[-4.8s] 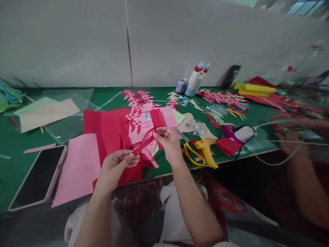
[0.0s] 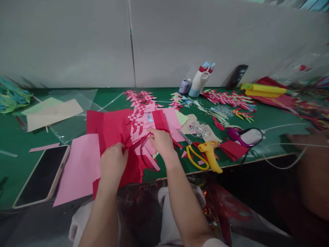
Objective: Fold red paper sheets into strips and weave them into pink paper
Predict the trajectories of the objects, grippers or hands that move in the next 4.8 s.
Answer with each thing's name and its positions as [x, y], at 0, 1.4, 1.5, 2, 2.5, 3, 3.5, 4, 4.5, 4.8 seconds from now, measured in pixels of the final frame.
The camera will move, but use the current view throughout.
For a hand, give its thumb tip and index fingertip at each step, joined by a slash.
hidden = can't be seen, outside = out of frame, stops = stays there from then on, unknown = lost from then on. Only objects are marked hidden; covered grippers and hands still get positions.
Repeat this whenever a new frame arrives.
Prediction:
red paper strip: [138, 142] [148, 138] [148, 143] [146, 141] [145, 140] [143, 142] [141, 142] [145, 146] [147, 143] [148, 143]
left hand: [125, 149]/[124, 150] [146, 151]/[143, 151] [146, 152]/[143, 151] [143, 149]/[141, 150] [141, 149]/[139, 140] [143, 151]/[138, 144] [141, 149]/[135, 141] [140, 144]/[141, 151] [145, 154]/[141, 152] [144, 153]/[143, 155]
right hand: [151, 136]/[147, 130] [143, 134]/[148, 144] [149, 129]/[149, 139] [144, 140]/[143, 139] [150, 137]/[140, 134] [150, 136]/[140, 127] [145, 133]/[144, 136] [152, 129]/[155, 132] [156, 127]/[160, 129] [158, 128]/[162, 126]

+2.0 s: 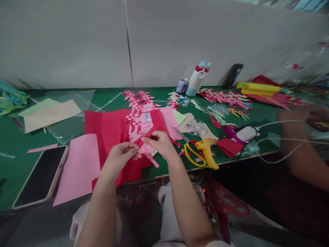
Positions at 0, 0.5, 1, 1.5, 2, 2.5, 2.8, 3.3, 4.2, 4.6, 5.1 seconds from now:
left hand: [141, 147]/[139, 149] [139, 148]/[137, 139] [141, 150]/[136, 143] [139, 147]/[133, 140] [138, 142]/[139, 150] [144, 152]/[140, 151] [142, 151]/[142, 153] [141, 150]/[140, 154] [142, 152]/[142, 157] stops
right hand: [141, 138]/[141, 138] [148, 135]/[138, 133] [148, 134]/[138, 126] [143, 132]/[142, 135] [150, 128]/[153, 130] [154, 126]/[158, 127] [155, 127]/[159, 125] [146, 134]/[149, 133] [144, 137]/[148, 136] stops

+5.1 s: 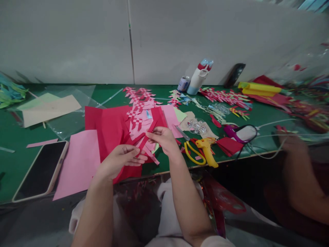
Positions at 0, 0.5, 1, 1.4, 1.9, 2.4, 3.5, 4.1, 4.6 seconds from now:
red paper strip: [145, 140] [145, 140] [142, 142] [139, 143] [137, 144] [134, 144] [117, 142] [117, 142] [129, 143]
pink paper strip: [151, 156] [151, 156] [151, 156] [151, 156] [151, 156] [151, 156] [151, 156] [145, 150] [142, 151]
left hand: [142, 149]/[142, 154] [142, 150]/[141, 155] [135, 155]/[133, 160] [131, 154]/[129, 160] [128, 156]/[126, 162] [131, 160]/[131, 157] [109, 141]/[103, 138] [110, 139]/[111, 138] [128, 143]/[129, 142]
right hand: [145, 134]/[148, 132] [145, 133]/[149, 134] [152, 129]/[153, 130] [151, 130]/[153, 130] [150, 132]/[151, 131] [144, 137]/[146, 139] [152, 132]/[150, 134] [146, 150]/[146, 150] [137, 148]/[140, 148]

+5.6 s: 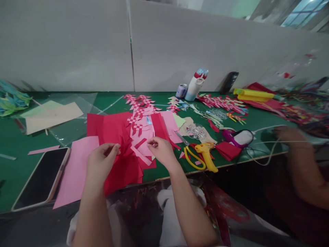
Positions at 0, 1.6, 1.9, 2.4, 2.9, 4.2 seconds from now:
red paper strip: [125, 146] [114, 145] [117, 144] [122, 141] [134, 133] [138, 144]
pink paper strip: [141, 156] [140, 149] [135, 152] [135, 151] [138, 152] [153, 144]
left hand: [118, 145]/[118, 149] [101, 145]/[102, 147] [111, 144]/[108, 143] [116, 145]/[114, 144] [122, 145]/[119, 145] [127, 155]/[125, 158]
right hand: [148, 145]/[147, 144] [141, 146]/[142, 148] [135, 150]/[137, 150] [135, 149]/[137, 150] [132, 151]/[135, 148] [144, 138]/[156, 144]

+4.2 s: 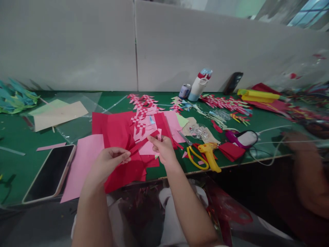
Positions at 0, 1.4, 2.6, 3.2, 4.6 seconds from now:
red paper strip: [142, 143] [139, 147] [140, 146] [138, 146] [135, 150]
pink paper strip: [158, 143] [149, 146] [151, 144] [146, 147] [142, 145]
left hand: [131, 153]/[129, 155] [139, 161]/[138, 166] [140, 152]/[142, 154] [131, 149]/[132, 152] [135, 147]/[137, 150]
right hand: [148, 136]/[160, 142] [137, 151]/[146, 154] [138, 149]/[141, 150] [139, 155]/[142, 155] [142, 147]/[138, 141]

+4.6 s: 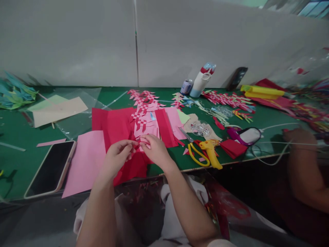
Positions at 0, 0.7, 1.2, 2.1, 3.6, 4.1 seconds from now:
red paper strip: [136, 146] [131, 150] [132, 151] [135, 146] [136, 138] [137, 139]
pink paper strip: [143, 142] [137, 146] [137, 148] [142, 140] [159, 134] [155, 133]
left hand: [135, 144]/[137, 146] [133, 144]/[132, 146] [132, 144]/[132, 147] [140, 150]/[136, 136] [123, 142]/[123, 142] [125, 142]/[124, 143]
right hand: [143, 143]/[139, 138] [139, 146]/[136, 144] [138, 149]/[138, 148] [137, 145]/[139, 139] [159, 130]/[159, 129] [157, 130]/[156, 129]

